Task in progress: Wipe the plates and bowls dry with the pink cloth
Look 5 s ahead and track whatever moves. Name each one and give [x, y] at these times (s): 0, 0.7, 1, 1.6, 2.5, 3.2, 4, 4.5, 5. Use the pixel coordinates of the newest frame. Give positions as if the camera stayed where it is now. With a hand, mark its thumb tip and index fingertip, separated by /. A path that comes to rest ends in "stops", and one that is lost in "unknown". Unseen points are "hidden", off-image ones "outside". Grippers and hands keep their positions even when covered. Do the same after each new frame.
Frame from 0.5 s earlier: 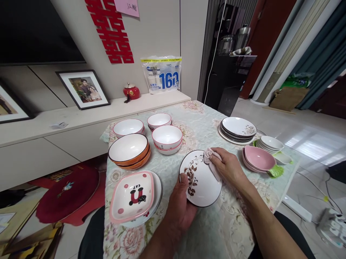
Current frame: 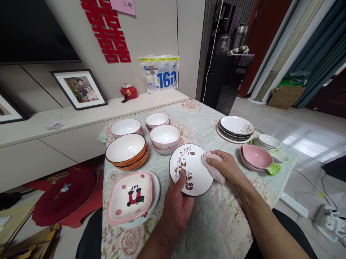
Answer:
white plate with brown floral pattern: [191, 170] [195, 173] [196, 171] [189, 172] [190, 172] [198, 179] [197, 178] [199, 180] [200, 180]
pink cloth: [213, 166] [217, 168] [217, 165] [214, 175] [214, 176] [199, 167] [187, 181] [187, 172] [196, 166]
left hand: [184, 170]/[179, 159] [185, 172]/[179, 162] [190, 174]/[182, 162] [183, 171]/[180, 163] [185, 173]/[182, 165] [187, 174]/[190, 168] [178, 170]/[196, 165] stops
right hand: [206, 159]/[206, 157] [208, 161]/[207, 164] [209, 159]/[209, 158] [204, 167]/[203, 172] [205, 170]/[202, 172] [202, 162]/[198, 160] [193, 183]/[182, 179] [192, 174]/[183, 165] [201, 170]/[191, 162]

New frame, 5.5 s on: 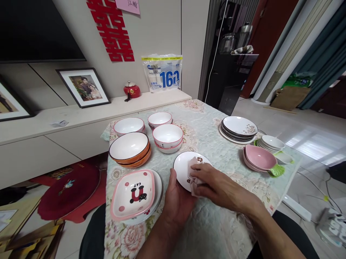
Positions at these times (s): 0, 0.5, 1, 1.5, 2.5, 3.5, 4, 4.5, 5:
white plate with brown floral pattern: [192, 171] [194, 167] [206, 156] [199, 167] [205, 181] [201, 173] [203, 179] [206, 185] [202, 176]
pink cloth: [195, 175] [200, 178] [233, 156] [223, 158] [197, 160] [184, 167] [201, 160] [197, 161] [183, 170]
left hand: [176, 167]/[191, 161] [176, 165]/[190, 158] [184, 168]/[185, 160] [194, 173]/[187, 159] [203, 183]/[198, 168] [203, 191]/[196, 169] [198, 189]/[196, 165] [199, 192]/[198, 168] [200, 192]/[195, 166]
right hand: [201, 187]/[190, 177] [211, 186]/[194, 183] [221, 154]/[222, 144] [215, 152]/[215, 145] [199, 162]/[192, 157] [191, 175]/[183, 173] [205, 160]/[200, 155] [201, 162]/[195, 158] [191, 177]/[181, 172]

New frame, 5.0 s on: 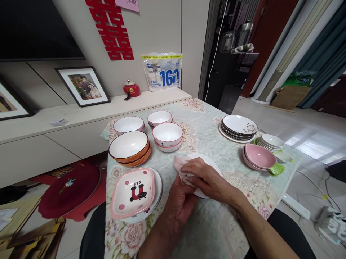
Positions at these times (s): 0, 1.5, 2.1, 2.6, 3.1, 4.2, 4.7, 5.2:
white plate with brown floral pattern: [201, 175] [204, 183] [202, 178] [199, 173] [196, 174] [199, 174] [194, 170] [201, 174]
pink cloth: [183, 169] [196, 159] [192, 175] [191, 185] [208, 173] [194, 167] [215, 171] [221, 167]
left hand: [199, 191]/[194, 165] [200, 196]/[197, 165] [176, 165]/[195, 163] [174, 165]/[194, 164] [186, 168]/[187, 160] [186, 169]/[193, 162] [179, 167]/[180, 159] [183, 169]/[185, 161]
right hand: [191, 176]/[180, 171] [200, 161]/[194, 157] [199, 176]/[193, 177] [203, 196]/[198, 204] [213, 177]/[205, 176] [199, 173]/[193, 170] [214, 159]/[210, 158] [218, 154]/[216, 153]

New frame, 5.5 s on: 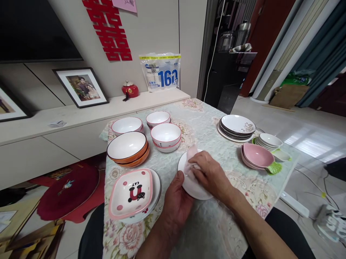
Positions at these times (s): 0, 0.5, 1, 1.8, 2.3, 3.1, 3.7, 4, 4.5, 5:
white plate with brown floral pattern: [197, 176] [191, 169] [191, 170] [206, 181] [193, 171] [199, 178] [199, 171] [200, 167] [207, 166] [201, 175]
pink cloth: [191, 160] [205, 168] [198, 178] [187, 167] [197, 163] [194, 161] [218, 163] [223, 160] [232, 161] [213, 161]
left hand: [182, 170]/[189, 163] [175, 167]/[179, 159] [176, 168]/[182, 160] [191, 173]/[195, 170] [179, 168]/[186, 160] [183, 170]/[190, 163] [181, 170]/[185, 160] [176, 166]/[186, 158] [192, 175]/[209, 177] [195, 183]/[188, 161]
right hand: [194, 168]/[189, 164] [208, 171]/[205, 173] [205, 184]/[201, 186] [191, 170]/[186, 169] [200, 166]/[194, 165] [198, 165]/[192, 163] [210, 155]/[209, 146] [214, 150]/[216, 143] [223, 148]/[221, 145] unknown

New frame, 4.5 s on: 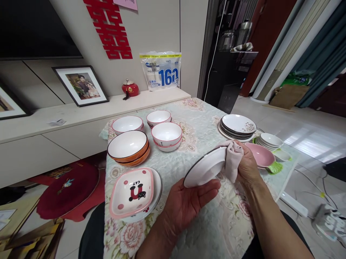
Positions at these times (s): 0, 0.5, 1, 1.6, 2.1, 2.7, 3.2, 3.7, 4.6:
white plate with brown floral pattern: [208, 165] [202, 175] [201, 175] [205, 178] [203, 178] [200, 173] [205, 178] [202, 174] [203, 179]
pink cloth: [233, 160] [214, 160] [201, 160] [200, 158] [192, 174] [197, 195] [207, 158] [211, 160] [212, 159]
left hand: [193, 174]/[210, 176] [196, 182]/[189, 160] [198, 189]/[192, 161] [200, 202]/[197, 161] [200, 199]/[199, 167] [182, 166]/[194, 161] [200, 191]/[194, 162] [196, 188]/[188, 161] [195, 174]/[196, 166]

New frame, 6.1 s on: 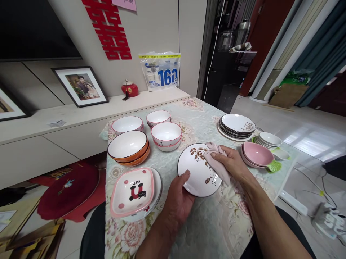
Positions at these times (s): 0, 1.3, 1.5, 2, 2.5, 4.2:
white plate with brown floral pattern: [200, 170] [196, 174] [196, 174] [197, 173] [197, 175] [192, 165]
pink cloth: [217, 160] [196, 158] [184, 169] [183, 165] [184, 164] hidden
left hand: [192, 170]/[192, 161] [199, 189]/[192, 163] [200, 193]/[197, 167] [200, 196]/[199, 173] [200, 197]/[199, 172] [193, 191]/[188, 158]
right hand: [211, 154]/[211, 155] [199, 164]/[198, 163] [194, 176]/[187, 177] [198, 175]/[185, 172] [199, 172]/[183, 167] [212, 180]/[206, 167]

